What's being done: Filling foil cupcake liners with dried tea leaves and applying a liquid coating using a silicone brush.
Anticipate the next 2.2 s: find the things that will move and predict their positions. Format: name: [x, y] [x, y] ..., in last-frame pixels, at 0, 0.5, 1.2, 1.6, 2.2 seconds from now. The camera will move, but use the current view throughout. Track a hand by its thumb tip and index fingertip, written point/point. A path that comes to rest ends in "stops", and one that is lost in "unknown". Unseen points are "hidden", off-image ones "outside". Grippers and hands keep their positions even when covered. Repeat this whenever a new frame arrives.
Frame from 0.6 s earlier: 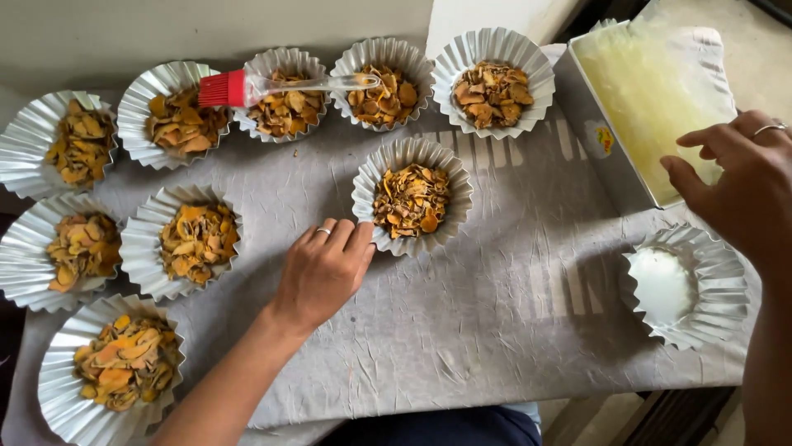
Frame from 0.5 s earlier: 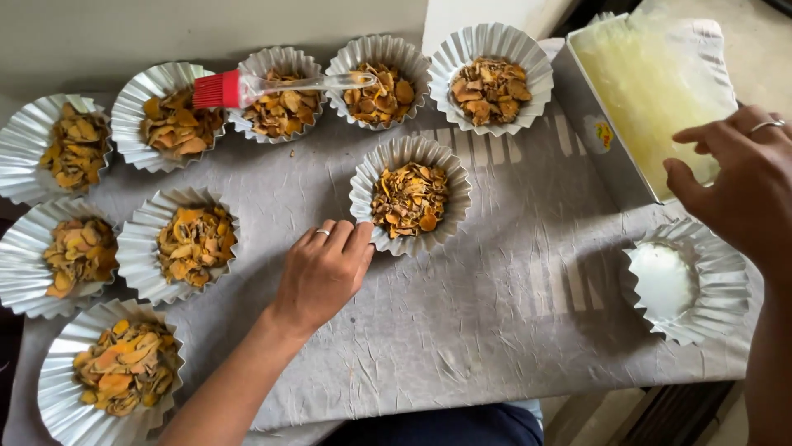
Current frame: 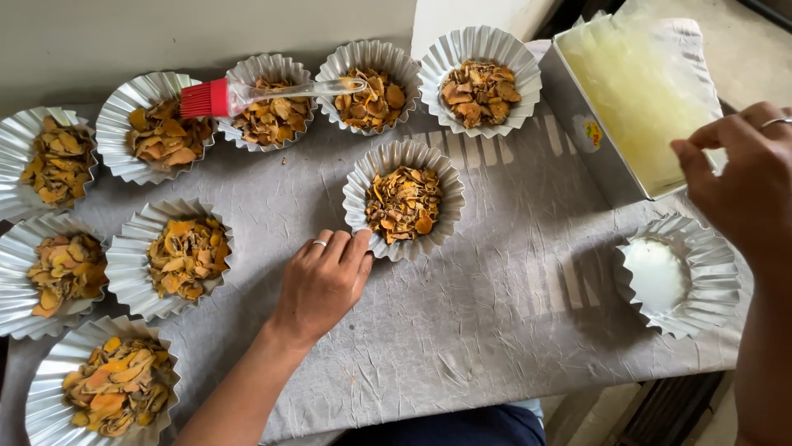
translucent plastic sheet: [646, 92] [730, 83] [667, 103] [663, 103] [648, 95]
left hand: [364, 253]/[366, 231] [345, 255]/[367, 224] [360, 247]/[365, 227] stops
right hand: [678, 142]/[701, 148] outside/[775, 126] [738, 144]/[725, 158] [680, 171]/[677, 143] [673, 154]/[654, 127]

